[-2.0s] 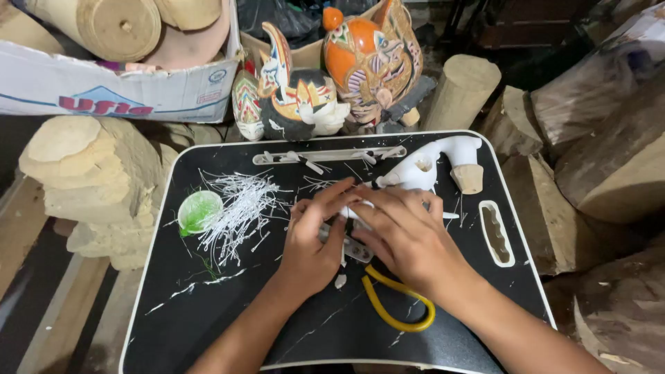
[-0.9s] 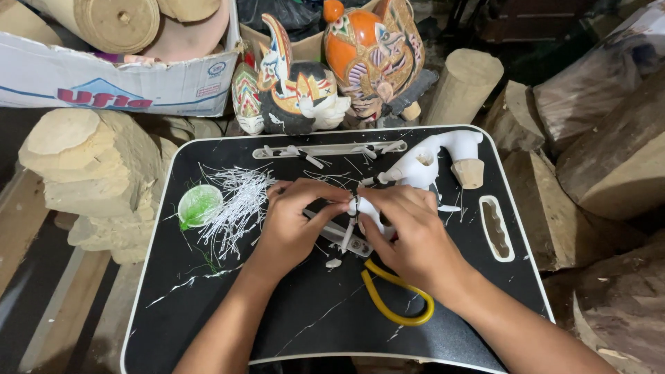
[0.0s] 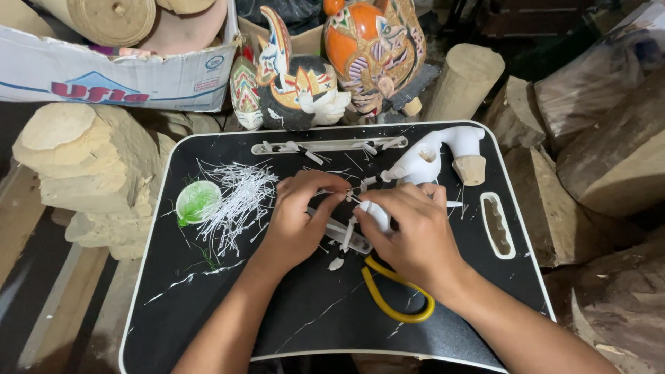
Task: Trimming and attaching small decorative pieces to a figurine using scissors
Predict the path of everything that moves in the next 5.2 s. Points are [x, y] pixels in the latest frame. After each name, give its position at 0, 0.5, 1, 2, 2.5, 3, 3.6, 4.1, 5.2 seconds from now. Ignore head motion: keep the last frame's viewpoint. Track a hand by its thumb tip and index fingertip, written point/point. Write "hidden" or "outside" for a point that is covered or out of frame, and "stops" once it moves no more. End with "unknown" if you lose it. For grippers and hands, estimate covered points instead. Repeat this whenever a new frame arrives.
white figurine torso with wooden peg: [375, 215] [375, 215] [376, 216] [379, 225] [372, 242] [360, 253] stops
short white string: [355, 198] [354, 199] [351, 200] [365, 193] [366, 198] [355, 203] [361, 201] stops
left hand: [343, 194]/[346, 184] [335, 192]/[346, 193] [338, 195]/[344, 199] [350, 194]/[354, 189] [351, 197]/[356, 188] [343, 191]/[348, 181] [358, 198]/[353, 177] [371, 213]/[370, 200] [363, 208]/[365, 200]
right hand: [360, 212]/[359, 198] [359, 212]/[359, 199] [360, 213]/[359, 198] [382, 207]/[380, 191] [377, 217]/[372, 203] [365, 228]/[361, 220] [368, 218]/[365, 211] [372, 218]/[368, 211] [366, 214]/[365, 204]

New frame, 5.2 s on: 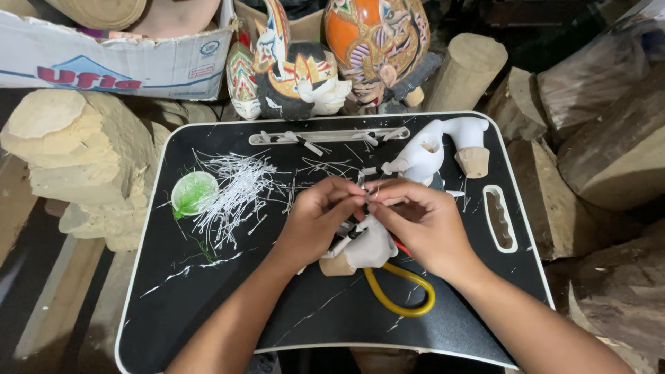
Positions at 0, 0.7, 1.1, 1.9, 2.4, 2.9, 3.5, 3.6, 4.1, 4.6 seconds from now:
left hand: [365, 200]/[366, 192] [369, 209]/[375, 199] [371, 212]/[375, 201] [374, 211]/[378, 208] [373, 209]/[376, 205] [372, 211]/[374, 203] stops
right hand: [367, 207]/[366, 196] [369, 209]/[369, 195] [373, 209]/[373, 193] [381, 211]/[374, 193] [376, 215]/[372, 195] stops

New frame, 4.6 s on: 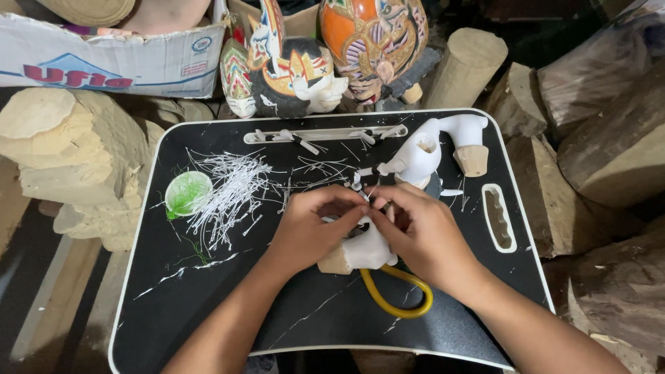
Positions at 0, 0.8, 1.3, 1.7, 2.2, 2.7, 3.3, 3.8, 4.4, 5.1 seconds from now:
short white string: [368, 201] [370, 202] [368, 206] [371, 210] [364, 210] [351, 205] [369, 204] hidden hidden [361, 200]
left hand: [365, 209]/[365, 203] [365, 208]/[365, 202] [357, 205]/[357, 197] [355, 205]/[354, 198] [350, 196]/[352, 194] [343, 196]/[346, 193] [358, 208]/[360, 199] [371, 224]/[371, 200] [365, 209]/[366, 202] [361, 206]/[359, 185]
right hand: [373, 215]/[368, 196] [365, 217]/[376, 210] [379, 213]/[383, 211] [391, 220]/[401, 217] [383, 216]/[382, 219] [376, 220]/[377, 222] [379, 209]/[376, 210] [372, 207]/[368, 207] [372, 220]/[362, 191] [371, 206]/[366, 203]

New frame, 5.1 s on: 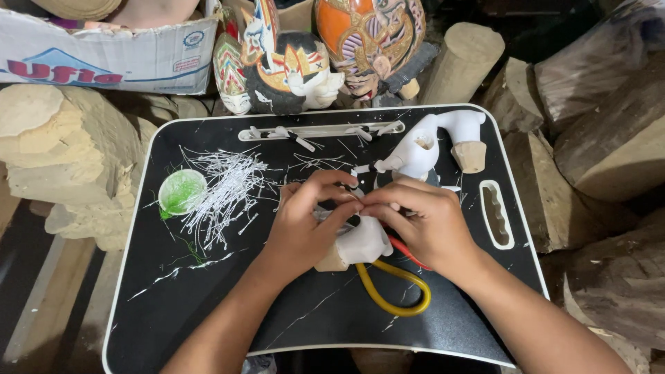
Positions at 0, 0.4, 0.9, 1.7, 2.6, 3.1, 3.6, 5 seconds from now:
left hand: [358, 205]/[355, 183] [358, 207]/[347, 176] [356, 198]/[346, 174] [359, 202]/[361, 197] [367, 204]/[362, 209] [359, 201]/[357, 210] [359, 202]/[357, 199] [356, 213]/[353, 196]

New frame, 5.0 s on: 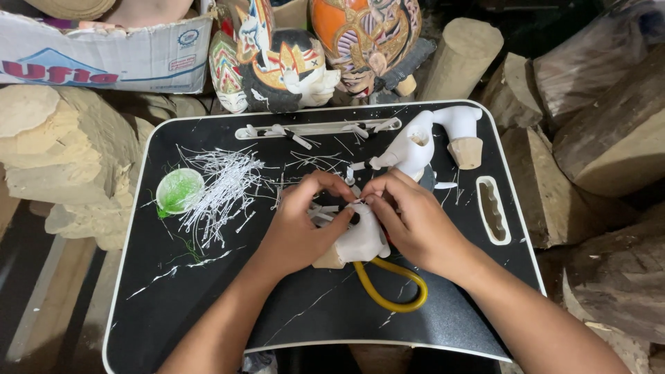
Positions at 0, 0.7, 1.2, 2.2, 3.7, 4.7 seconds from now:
left hand: [351, 211]/[347, 193] [352, 200]/[351, 202] [350, 203]/[350, 202] [332, 196]/[346, 187] [341, 196]/[348, 196] [337, 196]/[334, 208]
right hand: [369, 197]/[364, 191] [369, 199]/[363, 193] [370, 198]/[363, 192] [382, 194]/[373, 195] [374, 213]/[374, 208] [377, 204]/[374, 202]

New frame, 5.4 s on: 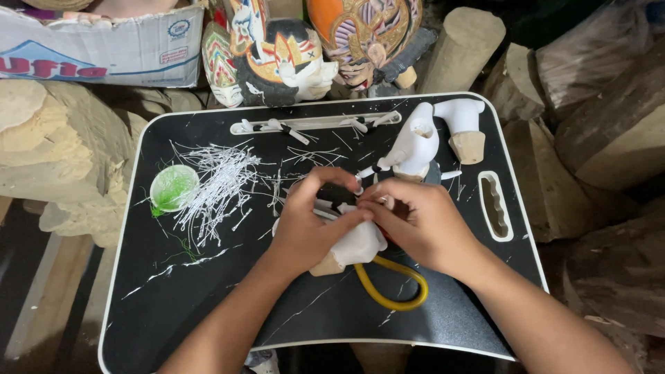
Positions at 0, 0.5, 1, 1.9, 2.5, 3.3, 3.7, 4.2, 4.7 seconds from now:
white figurine torso with wooden peg: [353, 244] [358, 242] [354, 244] [337, 251] [324, 251] [312, 250] stops
scissors with yellow and red handles: [376, 261] [376, 261] [376, 261] [369, 251] [368, 244] [392, 240] [411, 246] stops
short white string: hidden hidden [370, 198] hidden hidden [327, 195] [324, 195] [326, 191] [324, 187]
left hand: [366, 212]/[353, 184] [365, 213]/[366, 196] [359, 208]/[359, 200] [336, 208]/[335, 215] [330, 211]/[329, 218] [313, 203]/[317, 213] [306, 199]/[317, 208] stops
right hand: [365, 206]/[358, 199] [372, 201]/[368, 196] [382, 197]/[378, 190] [385, 278]/[383, 225] [386, 268]/[404, 253] [401, 251]/[422, 251] [433, 276]/[429, 240] [414, 308]/[439, 271] [415, 295]/[422, 264]

